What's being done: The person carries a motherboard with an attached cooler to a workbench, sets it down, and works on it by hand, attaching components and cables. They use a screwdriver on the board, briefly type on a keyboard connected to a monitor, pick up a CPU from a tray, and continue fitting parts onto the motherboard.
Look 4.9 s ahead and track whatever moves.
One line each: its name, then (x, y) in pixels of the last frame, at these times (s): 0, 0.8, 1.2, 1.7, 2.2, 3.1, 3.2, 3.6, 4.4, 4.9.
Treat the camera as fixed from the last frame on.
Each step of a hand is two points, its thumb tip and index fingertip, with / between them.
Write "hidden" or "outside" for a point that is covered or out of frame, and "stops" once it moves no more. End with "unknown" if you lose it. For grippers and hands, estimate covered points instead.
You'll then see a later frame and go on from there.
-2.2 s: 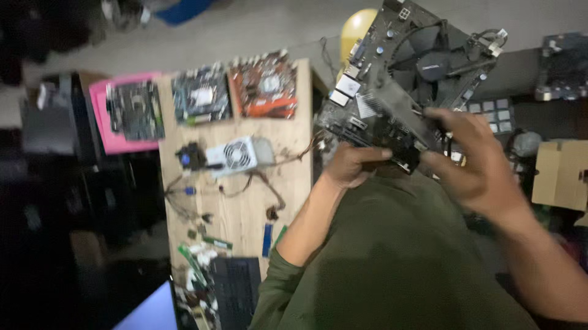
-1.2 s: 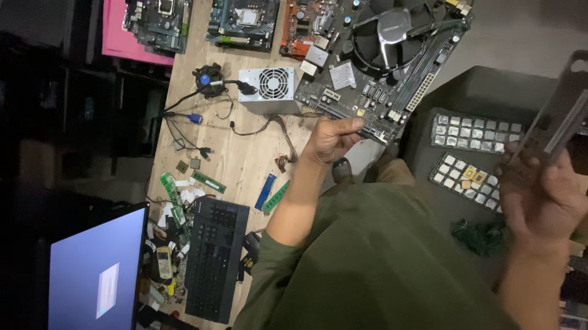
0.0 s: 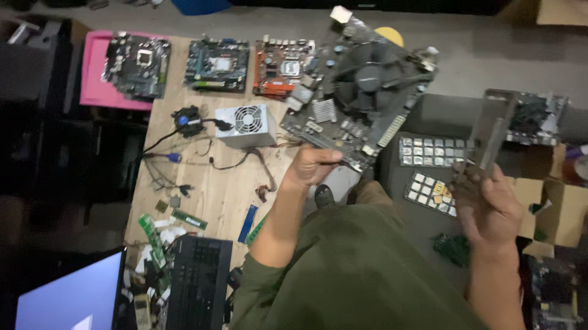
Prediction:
motherboard with black fan cooler: (359, 90) (371, 121) (398, 144) (433, 187) (557, 139) (522, 123) (522, 123) hidden hidden hidden
metal I/O shield plate: (487, 136) (357, 147) (382, 168) (424, 177) (556, 123) hidden hidden hidden hidden hidden
grey power supply unit: (244, 126) (244, 126) (244, 126) (244, 126) (244, 126) (244, 126) (244, 126) (244, 126) (244, 126) (224, 107)
left hand: (334, 154)/(342, 134) (344, 172)/(348, 170) (359, 172)/(370, 162) (421, 163)/(420, 167) (370, 155)/(363, 150) (353, 160)/(346, 154) (338, 166)/(333, 159) (322, 163)/(320, 168) (286, 185)/(288, 188) (223, 154)/(218, 155)
right hand: (489, 182)/(475, 166) (366, 183)/(381, 153) (463, 188)/(473, 177) (483, 196)/(470, 190) (571, 154)/(568, 147) unknown

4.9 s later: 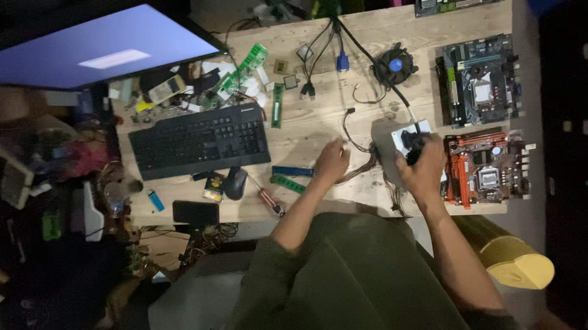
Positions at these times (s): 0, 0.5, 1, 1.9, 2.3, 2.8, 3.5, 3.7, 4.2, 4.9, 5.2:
dark motherboard with lime green ports: (450, 6) (450, 6) outside outside outside outside outside outside outside hidden hidden
black motherboard with silver CPU: hidden hidden hidden outside outside outside outside outside (447, 43) (290, 103) (275, 100)
left hand: (350, 150)/(347, 140) (365, 150)/(365, 136) (358, 155)/(352, 139) (358, 161)/(354, 147) (354, 165)/(350, 152) (353, 174)/(348, 162) (355, 161)/(350, 147) (357, 152)/(352, 136) (352, 135)/(346, 108) (254, 146)/(256, 129) (237, 148)/(239, 131)
right hand: (395, 152)/(418, 136) (453, 131)/(468, 111) outside outside outside outside outside outside (455, 100)/(462, 93) (327, 200)/(328, 171) (330, 197)/(333, 165)

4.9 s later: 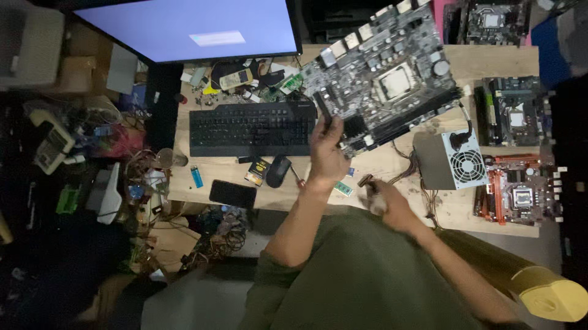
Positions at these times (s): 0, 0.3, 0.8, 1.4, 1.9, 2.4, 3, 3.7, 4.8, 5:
black motherboard with silver CPU: (384, 81) (374, 76) (381, 81) (367, 94) (366, 91) (361, 92) (362, 93) (341, 119) (361, 152) (361, 154)
24-pin power connector with multicolored cable: (367, 182) (366, 180) (368, 182) (366, 183) (366, 182) (366, 183) (366, 184) (370, 189) (370, 198) (372, 188)
left hand: (337, 119)/(342, 105) (323, 117)/(327, 104) (326, 119)/(329, 106) (353, 145)/(342, 121) (354, 143)/(346, 118) (351, 141)/(347, 121) (352, 142)/(346, 118) (325, 150)/(320, 136) (344, 148)/(337, 135) (345, 150)/(343, 145)
right hand: (371, 199)/(375, 173) (370, 200)/(378, 170) (369, 196)/(379, 172) (370, 203)/(380, 179) (370, 205)/(381, 180) (369, 204)/(381, 180) (370, 204)/(381, 180) (377, 194)/(374, 191) (370, 205)/(369, 203) (374, 197)/(368, 197)

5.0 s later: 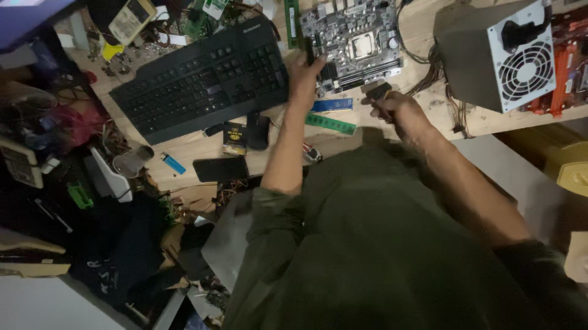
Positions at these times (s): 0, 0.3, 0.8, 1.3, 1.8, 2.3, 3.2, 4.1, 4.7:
black motherboard with silver CPU: (353, 44) (359, 44) (362, 45) (365, 48) (362, 49) stops
24-pin power connector with multicolored cable: (377, 90) (375, 91) (369, 100) (365, 92) stops
left hand: (328, 48)/(324, 37) (340, 68)/(322, 44) (344, 92)/(348, 68) (350, 100)/(355, 84) (346, 104)/(355, 85) (347, 101)/(354, 84) (349, 101)/(354, 84) (353, 100)/(352, 88) (348, 103)/(352, 85)
right hand: (380, 103)/(372, 103) (378, 100)/(369, 99) (369, 106)/(367, 117) (362, 102)/(358, 102) (363, 98)/(358, 107) (363, 99)/(358, 106) (364, 97)/(358, 105) (364, 102)/(359, 112) (368, 94)/(362, 101)

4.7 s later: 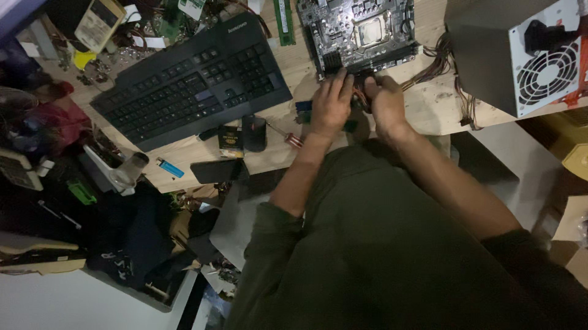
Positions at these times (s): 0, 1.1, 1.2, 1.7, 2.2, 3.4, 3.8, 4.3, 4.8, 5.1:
24-pin power connector with multicolored cable: (364, 78) (362, 77) (363, 76) (363, 74) (363, 80) (365, 75) (369, 71) (371, 58) stops
left hand: (347, 90)/(351, 70) (344, 92)/(350, 74) (347, 93)/(351, 75) (347, 95)/(351, 76) (349, 91)/(348, 75) (346, 94)/(349, 84) (350, 94)/(352, 88) (376, 43)/(379, 21) (389, 3)/outside (392, 2)/outside
right hand: (369, 79)/(362, 86) (370, 80)/(365, 79) (369, 80)/(364, 80) (368, 78)/(363, 81) (366, 83)/(362, 82) (364, 76)/(363, 89) (362, 75)/(366, 80) outside outside (410, 0)/outside

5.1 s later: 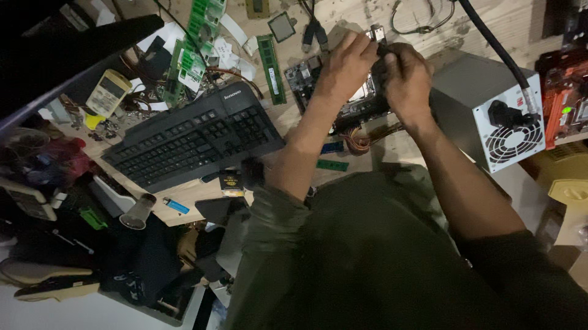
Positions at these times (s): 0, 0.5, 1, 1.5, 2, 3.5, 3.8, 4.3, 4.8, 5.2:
small CPU power connector cable: (382, 49) (384, 45) (384, 47) (382, 46) (382, 46) (381, 48) (382, 48) (380, 47) (381, 56) (383, 63)
left hand: (374, 56)/(374, 46) (368, 56)/(377, 41) (373, 54)/(380, 39) (367, 54)/(378, 39) (367, 53)/(378, 37) (371, 51)/(379, 36) (366, 53)/(378, 35) (313, 103)/(291, 80) (314, 110)/(293, 91) (315, 114)/(292, 95)
right hand: (390, 55)/(389, 48) (386, 54)/(383, 44) (392, 51)/(391, 46) (383, 54)/(385, 47) (376, 56)/(383, 57) (377, 55)/(383, 54) (377, 52)/(384, 55) (379, 54)/(383, 45) (381, 66)/(390, 54) (384, 72)/(391, 62)

